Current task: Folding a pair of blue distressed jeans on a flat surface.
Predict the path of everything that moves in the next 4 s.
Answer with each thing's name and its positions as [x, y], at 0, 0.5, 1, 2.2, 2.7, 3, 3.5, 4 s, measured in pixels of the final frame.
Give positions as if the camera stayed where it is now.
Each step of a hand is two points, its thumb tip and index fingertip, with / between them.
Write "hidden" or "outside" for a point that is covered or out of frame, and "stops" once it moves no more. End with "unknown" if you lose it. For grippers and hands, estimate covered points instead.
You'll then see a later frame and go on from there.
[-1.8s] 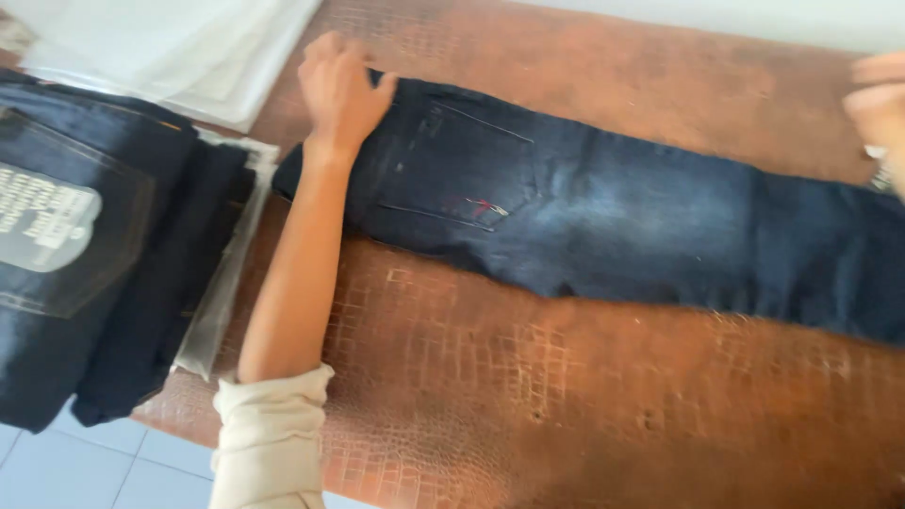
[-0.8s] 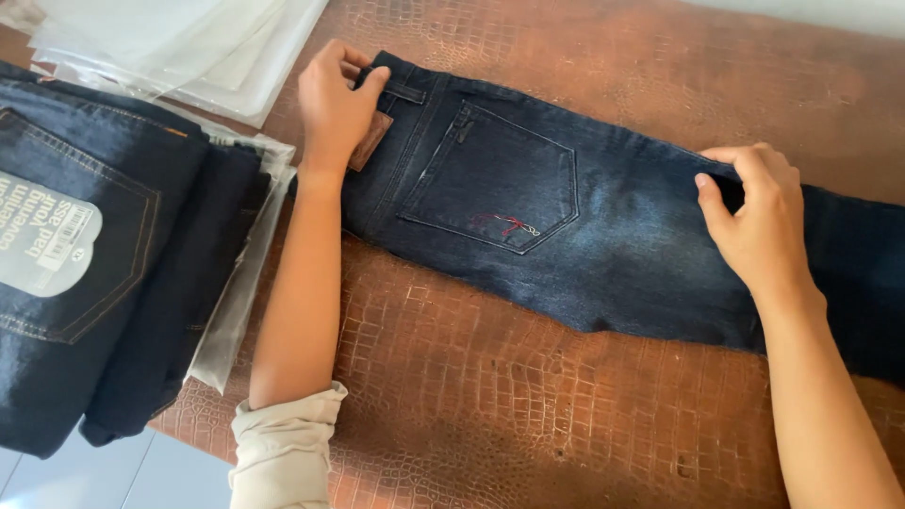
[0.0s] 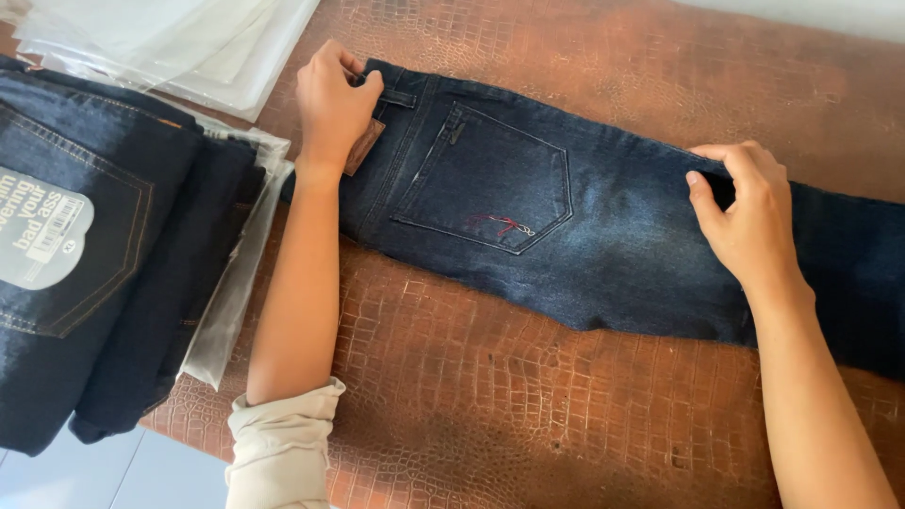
left hand: [368, 75]/[354, 81] [370, 79]/[349, 58] [576, 176]/[573, 123] [668, 157]/[673, 147] [659, 146]/[673, 150] [659, 147]/[678, 140] [659, 145]/[667, 151] [676, 161]/[674, 143]
right hand: [698, 176]/[695, 156] [695, 178]/[695, 159] [695, 176]/[689, 150] [702, 170]/[694, 148] [717, 163]/[694, 143] [716, 165]/[696, 141] [709, 166]/[699, 152] [702, 168]/[708, 157]

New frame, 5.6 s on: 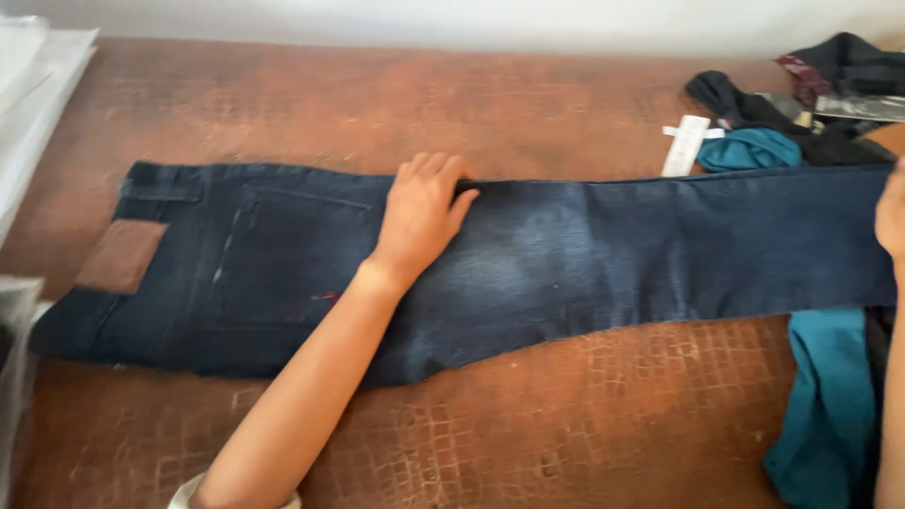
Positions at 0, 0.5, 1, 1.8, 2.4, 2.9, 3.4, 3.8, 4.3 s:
dark blue faded jeans: [455, 271] [457, 267] [457, 264] [455, 261] [461, 261] [471, 257] [464, 255] [450, 252] [447, 279]
left hand: [475, 193]/[465, 186] [467, 190]/[458, 182] [464, 194]/[459, 182] [458, 184]/[458, 174] [463, 186]/[462, 176] [465, 184]/[465, 177] [463, 185]/[460, 184] [451, 192]/[452, 183] [573, 367]/[565, 303]

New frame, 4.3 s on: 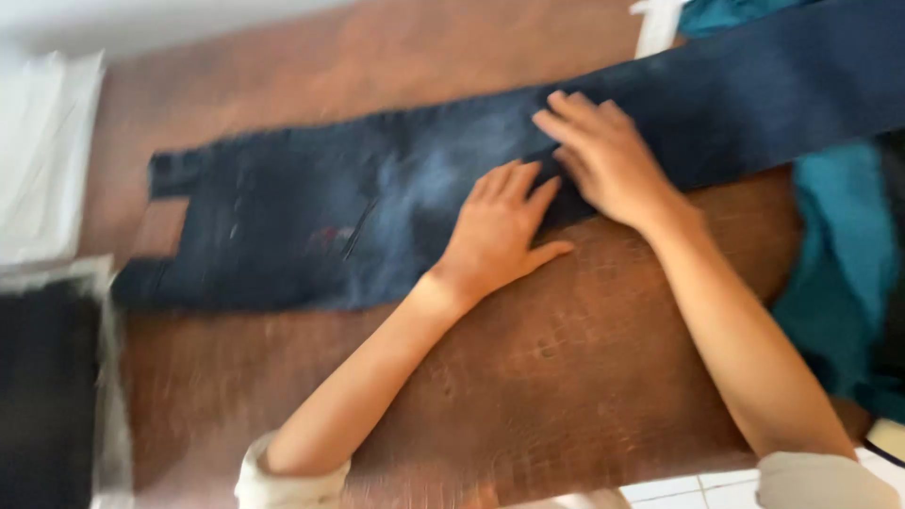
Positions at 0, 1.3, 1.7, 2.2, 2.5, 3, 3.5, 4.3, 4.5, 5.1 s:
dark blue faded jeans: [445, 184] [456, 165] [456, 171] [447, 170] [449, 176] [455, 176] [453, 179] [426, 196] [420, 191] [419, 188]
left hand: [568, 242]/[552, 186] [535, 187]/[535, 187] [539, 189]/[536, 205] [571, 79]/[566, 68] [584, 82]/[577, 81] [587, 84]/[585, 79] [445, 116]/[431, 98] [337, 123]/[317, 125] [306, 127]/[290, 125] [315, 143]/[314, 130]
right hand: [560, 156]/[538, 122] [564, 200]/[553, 167] [558, 210]/[531, 169] [553, 208]/[526, 170] [549, 209]/[540, 196] [543, 200]/[566, 217] [541, 232]/[526, 201] [458, 171]/[433, 142] stops

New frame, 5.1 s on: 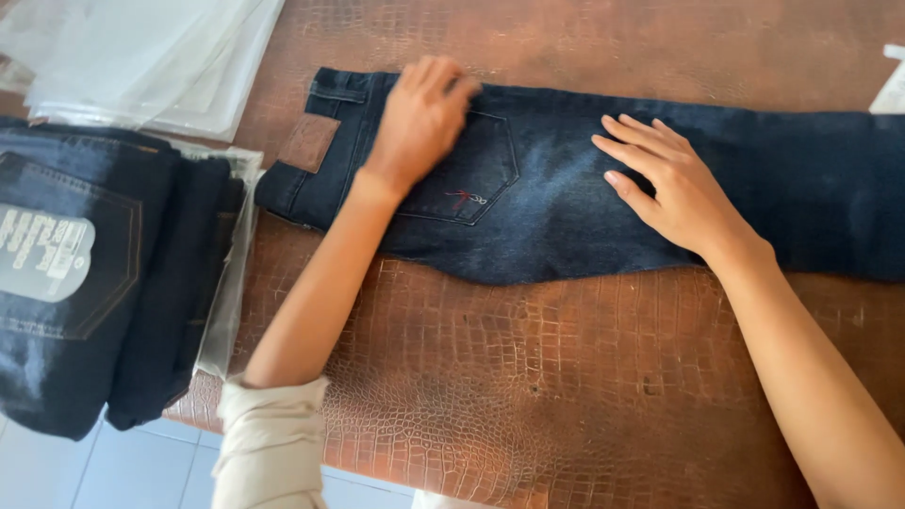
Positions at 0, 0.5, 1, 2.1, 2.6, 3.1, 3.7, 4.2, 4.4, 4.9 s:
red and white thread scrap: [465, 198] [477, 210] [493, 219] [558, 331] stops
left hand: [467, 106]/[471, 93] [473, 214]/[470, 198] [483, 217]/[473, 224] [539, 261]/[526, 217] [443, 204]/[419, 142] [485, 176]/[438, 104] [469, 176]/[437, 105] [472, 153]/[407, 98] [516, 167]/[460, 108] [517, 175]/[474, 109]
right hand: [609, 178]/[593, 138] [610, 181]/[595, 143] [612, 180]/[596, 144] [536, 243]/[516, 189] unknown

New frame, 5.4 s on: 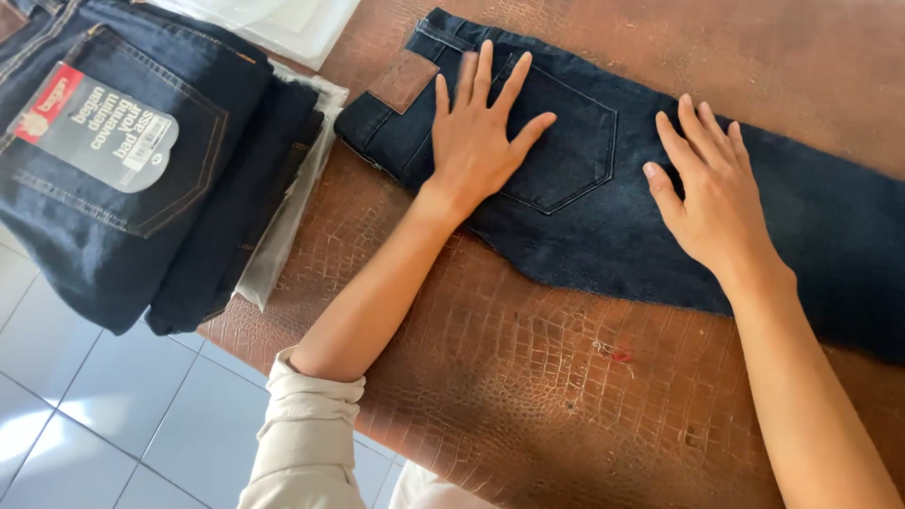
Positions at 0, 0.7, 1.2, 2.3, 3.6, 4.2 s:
left hand: [550, 115]/[523, 51] [610, 223]/[624, 162] [610, 213]/[622, 151] [545, 126]/[495, 55] [586, 172]/[568, 98] [574, 157]/[563, 84]
right hand: [653, 168]/[661, 114] [607, 195]/[588, 142] [598, 189]/[596, 136] [651, 173]/[684, 109] [698, 175]/[731, 134] [727, 148]/[761, 98]

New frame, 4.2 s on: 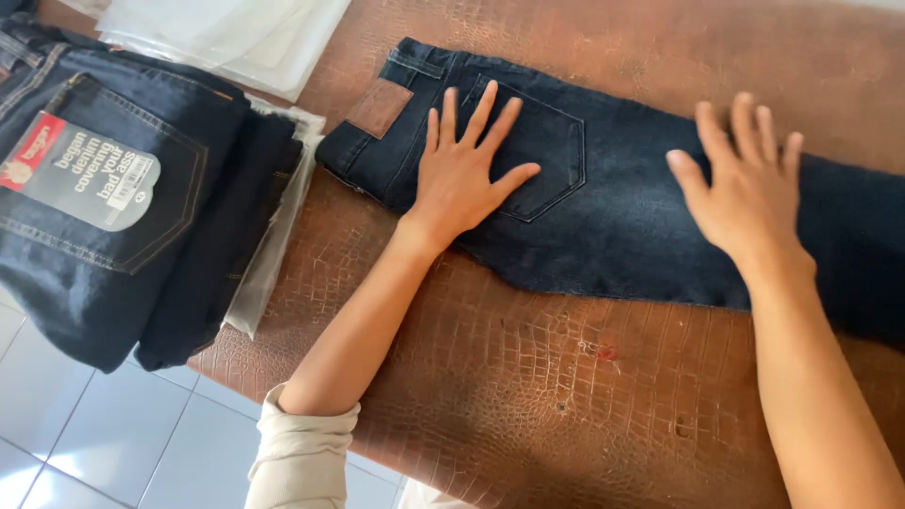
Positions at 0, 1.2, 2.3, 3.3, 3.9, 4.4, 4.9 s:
left hand: [536, 166]/[519, 98] [492, 135]/[453, 84] [583, 235]/[583, 150] [601, 259]/[607, 167] [537, 171]/[523, 107] [534, 166]/[504, 97] [523, 154]/[487, 91]
right hand: [676, 147]/[704, 99] [712, 146]/[747, 109] stops

